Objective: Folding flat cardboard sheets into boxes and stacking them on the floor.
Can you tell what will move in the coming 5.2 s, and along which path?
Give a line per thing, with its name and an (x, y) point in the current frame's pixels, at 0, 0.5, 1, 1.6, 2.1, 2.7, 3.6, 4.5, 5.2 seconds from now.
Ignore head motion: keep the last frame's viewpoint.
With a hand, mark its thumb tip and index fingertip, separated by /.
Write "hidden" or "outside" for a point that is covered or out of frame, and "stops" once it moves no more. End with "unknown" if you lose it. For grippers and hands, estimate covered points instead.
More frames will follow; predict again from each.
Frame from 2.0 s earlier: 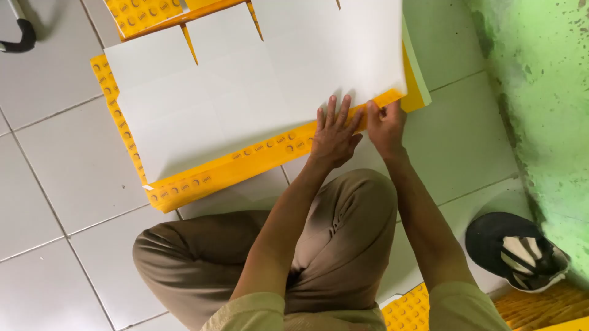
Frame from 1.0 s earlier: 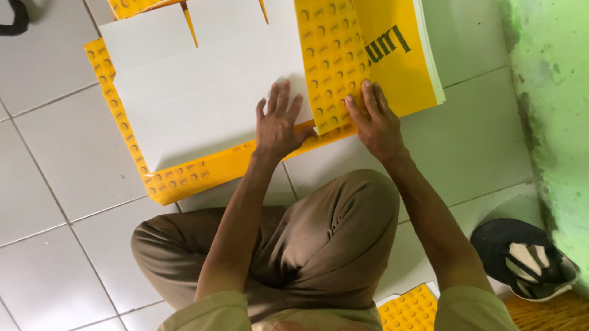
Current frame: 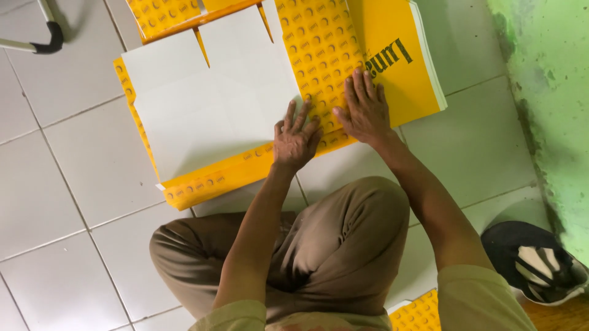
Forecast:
left hand: (320, 132)/(317, 121) (320, 127)/(316, 117) (319, 131)/(314, 120) (317, 131)/(315, 114) (319, 127)/(316, 108) (310, 129)/(311, 110) (242, 154)/(225, 158) (227, 157)/(219, 159) (232, 157)/(213, 155)
right hand: (334, 111)/(346, 78) (323, 40)/(336, 12) (350, 125)/(362, 88) (321, 140)/(337, 106) (317, 47)/(333, 17) (335, 138)/(354, 99) (303, 159)/(307, 111) (267, 178)/(253, 136) (261, 139)/(286, 110)

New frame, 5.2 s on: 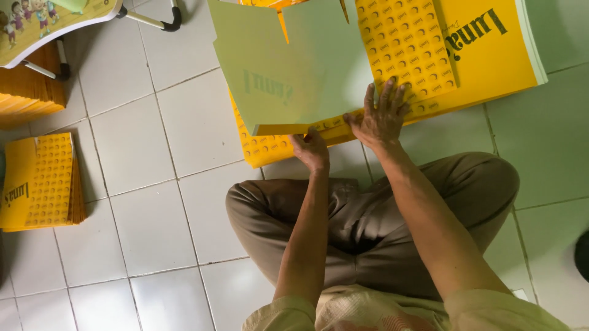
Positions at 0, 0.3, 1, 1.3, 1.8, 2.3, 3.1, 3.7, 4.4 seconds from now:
yellow printed cardboard box sheet with white inside: (336, 55) (345, 51) (364, 58) (369, 58) (374, 52) (377, 57) (380, 69) (380, 60) (378, 46)
left hand: (310, 130)/(293, 125) (305, 129)/(288, 113) (315, 133)/(324, 107) (321, 121)/(323, 101) (323, 85)/(315, 65) (334, 84)/(314, 64) (326, 110)/(315, 83) (324, 123)/(316, 91) (326, 123)/(315, 92)
right hand: (342, 112)/(372, 83) (338, 114)/(367, 83) (368, 98)/(387, 76) (372, 111)/(372, 93) (372, 114)/(370, 98) (364, 111)/(366, 85) (362, 112)/(366, 86) (362, 112)/(366, 85) (334, 119)/(342, 92)

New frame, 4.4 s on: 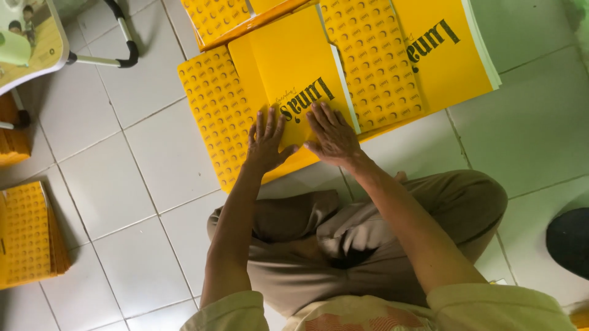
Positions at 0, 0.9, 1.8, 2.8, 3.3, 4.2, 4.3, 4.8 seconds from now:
yellow printed cardboard box sheet with white inside: (336, 66) (327, 67) (341, 74) (328, 74) (315, 73) (313, 79) (312, 75) (316, 92)
left hand: (297, 148)/(281, 117) (288, 146)/(282, 134) (287, 151)/(285, 140) (307, 148)/(287, 132) (319, 149)/(297, 126) (313, 155)/(311, 136) (313, 156)/(308, 135) (306, 172)/(291, 149)
right hand: (305, 144)/(308, 115) (283, 95)/(282, 66) (283, 122)/(277, 102) (327, 167)/(338, 123) (364, 133)/(384, 88) (384, 108)/(371, 96) (377, 109)/(376, 86) (383, 117)/(398, 74)

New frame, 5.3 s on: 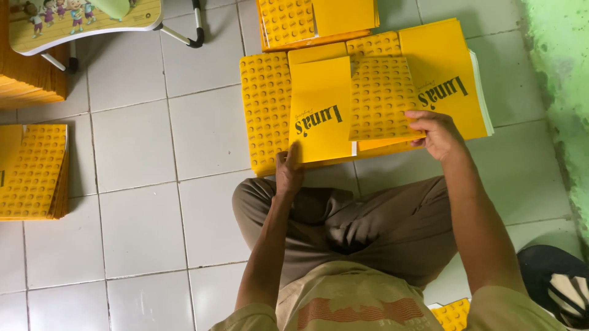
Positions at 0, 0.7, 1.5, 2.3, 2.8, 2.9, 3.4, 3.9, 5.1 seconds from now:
yellow printed cardboard box sheet with white inside: (354, 106) (338, 74) (344, 99) (349, 90) (332, 69) (329, 60) (319, 96) (324, 83) outside
left hand: (301, 167)/(295, 143) (265, 64)/(255, 70) (285, 91)/(277, 88) (301, 113)/(297, 112) (270, 87)/(264, 76) (263, 79)/(256, 61) (267, 84)/(267, 61) (267, 80)/(252, 64) (264, 32)/(251, 26)
right hand: (412, 124)/(408, 111) (420, 63)/(417, 56) (404, 79)/(406, 73) (403, 60)/(409, 58) (409, 30)/(394, 12) (412, 6)/outside (354, 61)/(366, 62) (375, 54)/(382, 69) (327, 12)/(342, 24)

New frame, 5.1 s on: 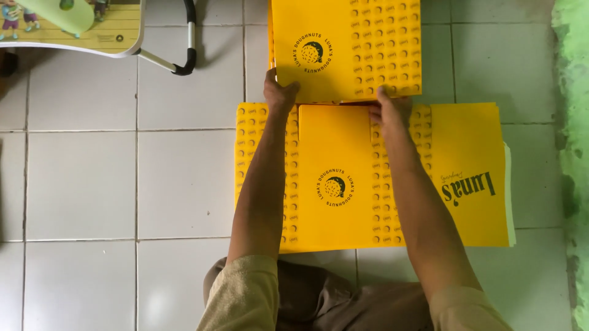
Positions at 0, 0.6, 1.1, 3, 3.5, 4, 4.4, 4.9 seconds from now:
yellow printed cardboard box sheet with white inside: (348, 39) (334, 35) (335, 47) (340, 46) (337, 52) (335, 45) (339, 32) (342, 49)
left hand: (295, 82)/(280, 70) (312, 55)/(297, 34) (302, 64)/(286, 36) (318, 55)/(302, 16) (320, 35)/(294, 20) (313, 29)/(296, 33) (302, 53)/(284, 32) (263, 180)/(233, 164)
right hand: (382, 82)/(394, 92) (358, 52)/(369, 32) (351, 61)/(370, 39) (336, 22)/(343, 17) unknown

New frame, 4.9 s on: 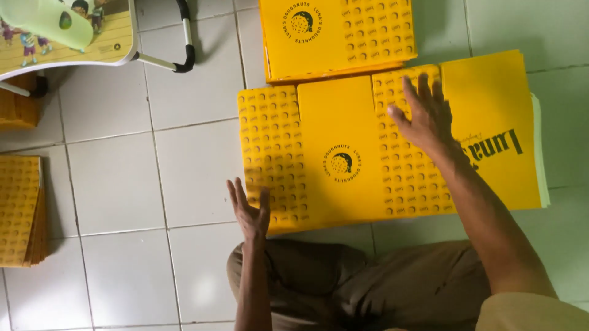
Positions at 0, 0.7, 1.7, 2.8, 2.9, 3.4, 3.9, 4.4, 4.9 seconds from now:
left hand: (268, 188)/(238, 175) (291, 216)/(257, 197) (295, 232)/(267, 205) (297, 224)/(272, 200) (296, 222)/(270, 198) (298, 227)/(269, 200) (298, 225)/(271, 198) (292, 218)/(261, 196) (284, 224)/(269, 213)
right hand: (388, 106)/(404, 76) (402, 230)/(399, 202) (524, 208)/(545, 210) (555, 209)/(560, 206) (548, 210)/(550, 212) (546, 206)/(562, 205) (566, 204)/(575, 197) (554, 207)/(561, 201) (559, 211)/(570, 213)

